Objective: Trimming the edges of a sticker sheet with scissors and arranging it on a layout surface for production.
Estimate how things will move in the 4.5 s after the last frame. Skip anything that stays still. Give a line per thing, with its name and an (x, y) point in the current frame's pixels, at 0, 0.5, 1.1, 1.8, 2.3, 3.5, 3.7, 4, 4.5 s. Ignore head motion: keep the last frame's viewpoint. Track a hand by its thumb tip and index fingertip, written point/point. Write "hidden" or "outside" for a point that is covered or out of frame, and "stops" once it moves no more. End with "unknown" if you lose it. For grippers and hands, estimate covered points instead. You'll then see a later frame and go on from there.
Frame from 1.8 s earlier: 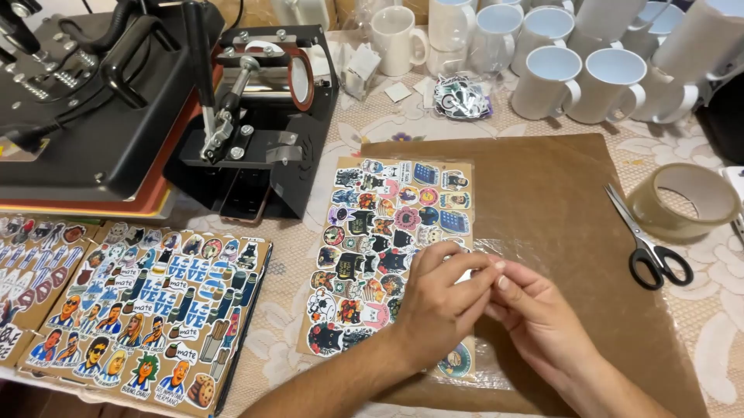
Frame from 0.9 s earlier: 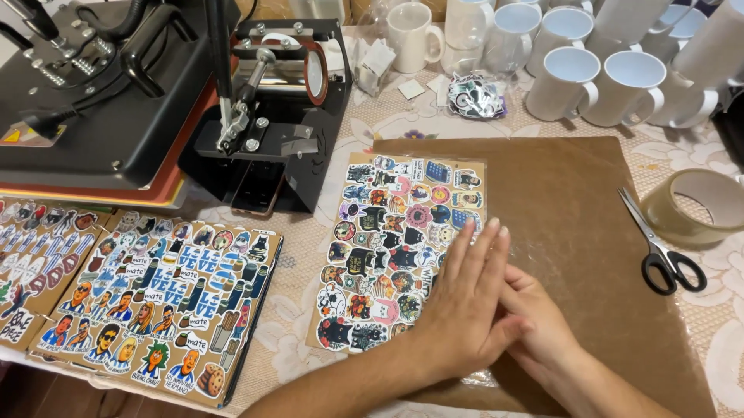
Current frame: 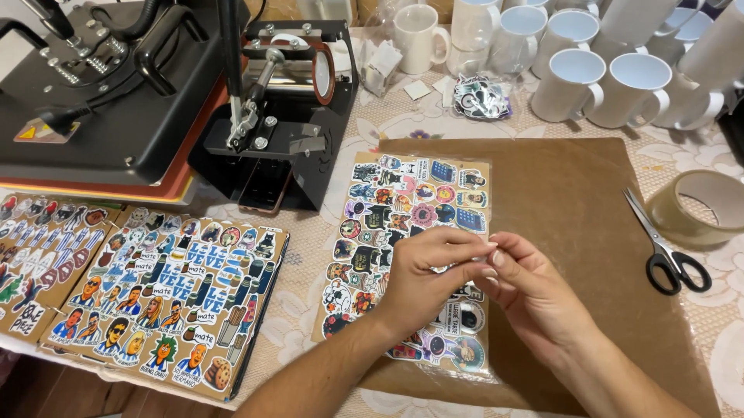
small crumpled scrap of clear tape: (491, 254) (500, 272) (501, 250) hidden hidden (427, 133) hidden hidden hidden
left hand: (489, 265)/(493, 245) (500, 279)/(500, 272) (494, 260)/(496, 236) (505, 309)/(525, 243) (501, 275)/(504, 198) (428, 126)/(421, 133) (408, 108)/(413, 100) (413, 96)/(413, 108) (415, 92)/(413, 104)
right hand: (494, 256)/(494, 242) (502, 270)/(482, 256) (553, 253)/(514, 208) (575, 177)/(549, 170) (605, 213)/(530, 125) (601, 208)/(613, 192) (651, 262)/(666, 256) (666, 275)/(674, 265) (674, 283)/(678, 252)

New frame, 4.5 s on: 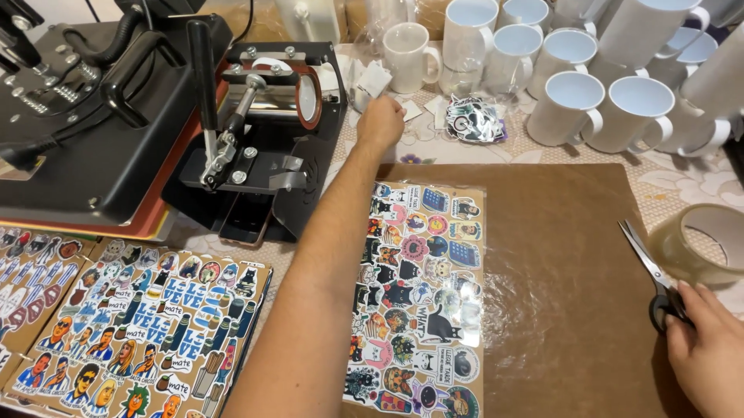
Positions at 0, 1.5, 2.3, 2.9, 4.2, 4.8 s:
black-handled scissors: (660, 282) (521, 321) (537, 314) (543, 299) (581, 290) (547, 359)
brown sheet of cat stickers: (405, 295) (399, 296) (396, 305) (363, 330) (402, 316) (418, 313)
left hand: (403, 113)/(401, 125) (319, 260)/(319, 258) (343, 304)/(347, 282) (295, 338)/(317, 291) (336, 310)/(333, 271) (336, 311)/(340, 279)
right hand: (676, 320)/(680, 287) (507, 335)/(509, 331) (520, 321)/(521, 321) (524, 311)/(524, 308) (550, 306)/(557, 299) (501, 389)/(497, 359)

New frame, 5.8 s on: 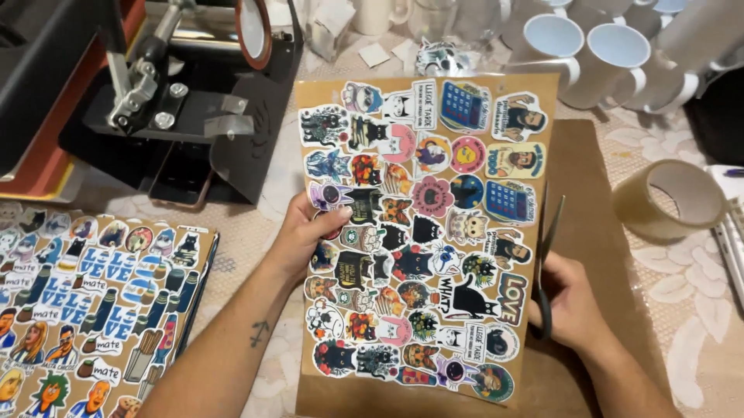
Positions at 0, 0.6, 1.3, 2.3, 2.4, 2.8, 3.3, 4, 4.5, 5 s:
black-handled scissors: (543, 262) (542, 256) (543, 252) (546, 237) (548, 234) (596, 215) (604, 214) (610, 212) (530, 261) (537, 240)
brown sheet of cat stickers: (418, 242) (424, 241) (424, 241) (423, 250) (422, 248) (423, 258) (423, 264) (423, 263) (405, 238) (416, 240)
left hand: (350, 212)/(353, 189) (352, 214)/(356, 192) (352, 214)/(355, 193) (357, 218)/(359, 202) (355, 217)/(357, 198) (353, 228)/(357, 205) (357, 233)/(361, 210) (355, 233)/(360, 210) (336, 210)/(338, 178) (348, 215)/(351, 195)
right hand: (503, 296)/(500, 262) (495, 292)/(500, 255) (494, 284)/(502, 253) (484, 276)/(508, 253) (500, 263)/(522, 246) (550, 236)/(576, 235) (556, 231)/(582, 229) (558, 221)/(586, 226) (498, 292)/(489, 260) (490, 287)/(491, 242)

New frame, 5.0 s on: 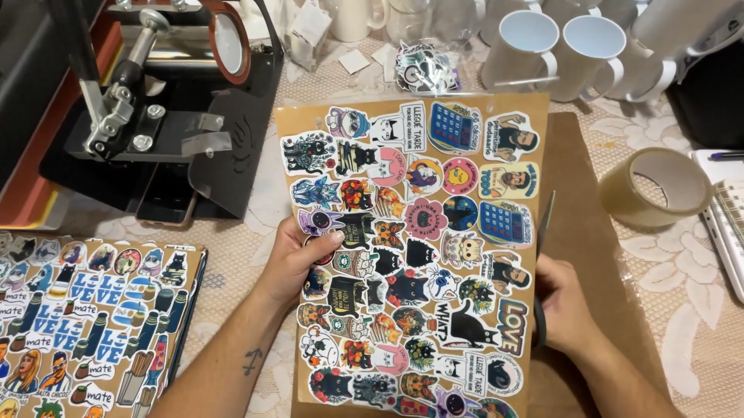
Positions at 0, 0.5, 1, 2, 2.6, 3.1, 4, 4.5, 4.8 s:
black-handled scissors: (539, 265) (541, 254) (542, 248) (542, 254) (543, 240) (542, 229) stops
brown sheet of cat stickers: (413, 262) (412, 270) (410, 270) (417, 278) stops
left hand: (341, 238)/(344, 215) (342, 243)/(344, 221) (342, 242)/(344, 219) (344, 245)/(345, 221) (348, 251)/(352, 232) (353, 248)/(352, 239) (350, 248)/(352, 236) stops
right hand: (490, 314)/(491, 264) (491, 302)/(495, 255) (491, 297)/(497, 255) (487, 301)/(489, 258) (481, 285)/(499, 255) (483, 278)/(499, 244) (483, 274)/(500, 243) (485, 271)/(501, 242) (481, 282)/(497, 244)

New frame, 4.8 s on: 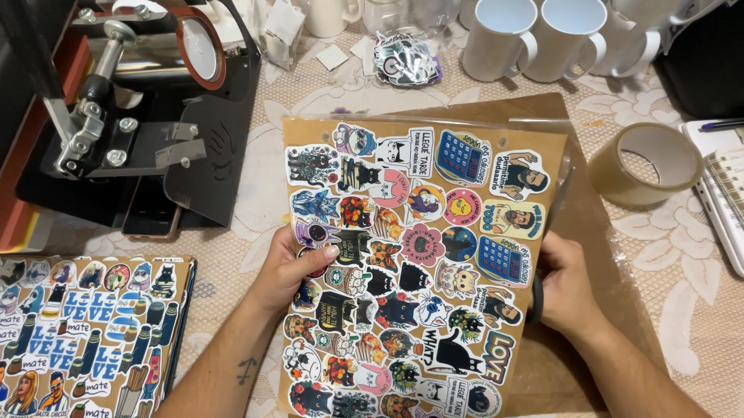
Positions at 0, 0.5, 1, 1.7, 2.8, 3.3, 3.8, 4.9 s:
black-handled scissors: (545, 232) (550, 221) (550, 218) (549, 220) (476, 293) (467, 297) (464, 303) (452, 318)
left hand: (341, 248)/(345, 229) (342, 254)/(344, 239) (341, 257)/(345, 238) (342, 254)/(345, 230) (416, 324)/(390, 280) (413, 303)/(392, 286) (414, 298)/(409, 289) (419, 307)/(420, 304)
right hand: (480, 286)/(499, 244) (482, 270)/(505, 236) (482, 269)/(506, 235) (482, 265)/(505, 235) (528, 298)/(501, 265) (521, 315)/(488, 273) (505, 305)/(476, 273) (484, 313)/(457, 286)

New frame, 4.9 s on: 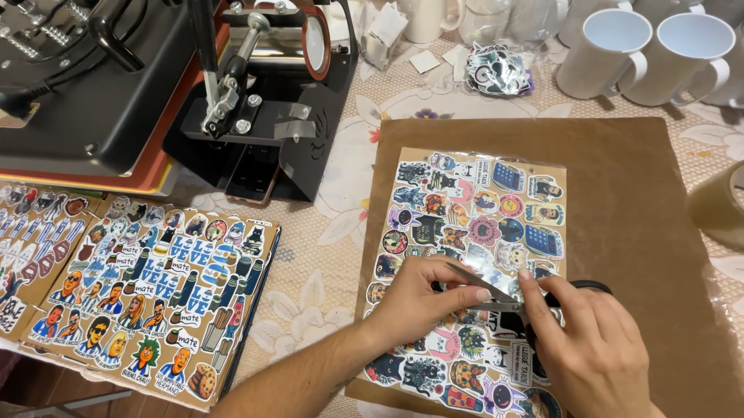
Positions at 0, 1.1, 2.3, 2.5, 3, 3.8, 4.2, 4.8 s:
black-handled scissors: (518, 304) (546, 300) (666, 238) (674, 234) (673, 233) stops
left hand: (486, 292)/(486, 292) (478, 302)/(481, 293) (435, 250)/(440, 237) (423, 232)/(436, 235) (426, 248)/(427, 239) (420, 220)/(419, 197) (406, 116)/(413, 120) (425, 76)/(423, 80)
right hand: (552, 302)/(525, 274) (586, 298)/(561, 270) (619, 237)/(647, 213) (625, 234)/(648, 212) (622, 231)/(644, 213) (622, 231)/(641, 216) stops

